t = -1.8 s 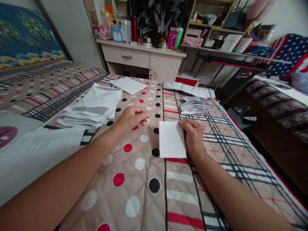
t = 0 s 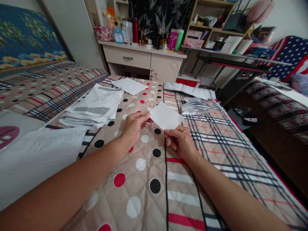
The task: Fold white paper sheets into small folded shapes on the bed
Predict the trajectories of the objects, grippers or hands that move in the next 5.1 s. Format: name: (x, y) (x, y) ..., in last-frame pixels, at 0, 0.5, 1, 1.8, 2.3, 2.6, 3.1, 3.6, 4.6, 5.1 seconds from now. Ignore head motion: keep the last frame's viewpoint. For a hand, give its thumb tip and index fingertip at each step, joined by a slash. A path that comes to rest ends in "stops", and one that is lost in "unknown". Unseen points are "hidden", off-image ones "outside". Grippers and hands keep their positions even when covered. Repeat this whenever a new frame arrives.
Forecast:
small white paper square: (166, 117) (159, 119) (160, 121) (162, 113) (162, 116) (161, 116) (160, 115) (167, 119) (164, 122) (155, 133)
left hand: (151, 114)/(150, 115) (156, 114)/(155, 117) (154, 114)/(153, 119) (167, 125)/(160, 130) (166, 128)/(158, 137) (165, 127)/(157, 137) (166, 126)/(158, 136) (153, 113)/(148, 105) (155, 140)/(168, 134) (157, 152)/(162, 151)
right hand: (166, 130)/(168, 138) (165, 127)/(165, 140) (174, 121)/(166, 136) (162, 128)/(164, 134) (174, 121)/(174, 133) (189, 115)/(183, 124) (179, 118)/(175, 127) (171, 126)/(172, 127) (175, 123)/(179, 116) (171, 130)/(173, 119)

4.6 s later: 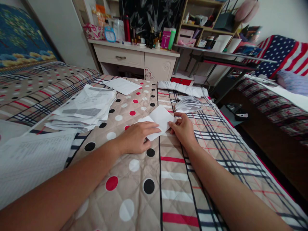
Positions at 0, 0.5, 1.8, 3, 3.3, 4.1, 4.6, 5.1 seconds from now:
small white paper square: (158, 121) (148, 133) (146, 139) (145, 137) (145, 136) (146, 135) (146, 134) (146, 137)
left hand: (149, 140)/(162, 133) (151, 152)/(156, 150) (143, 160)/(150, 164) (148, 157)/(146, 160) (146, 152)/(141, 158) (152, 153)/(154, 152) (150, 148)/(152, 152) (143, 148)/(131, 154)
right hand: (169, 122)/(173, 115) (165, 129)/(167, 118) (160, 147)/(161, 145) (158, 147)/(163, 148) stops

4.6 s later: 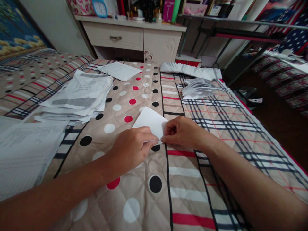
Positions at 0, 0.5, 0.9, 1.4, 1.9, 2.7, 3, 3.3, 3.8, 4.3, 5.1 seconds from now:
small white paper square: (150, 125) (150, 129) (150, 129) (150, 128) (149, 128) (146, 130) (147, 131) (149, 129) stops
left hand: (154, 141)/(157, 145) (146, 140)/(133, 148) (145, 140)/(134, 147) (146, 137)/(134, 143) (145, 138)/(134, 143) (148, 152)/(142, 157) (148, 153)/(144, 157) (145, 138)/(136, 145) (145, 136)/(133, 144) stops

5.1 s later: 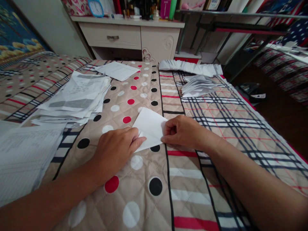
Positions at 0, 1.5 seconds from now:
left hand: (143, 138)/(132, 143) (141, 139)/(154, 145)
right hand: (165, 138)/(169, 140) (159, 143)/(169, 139)

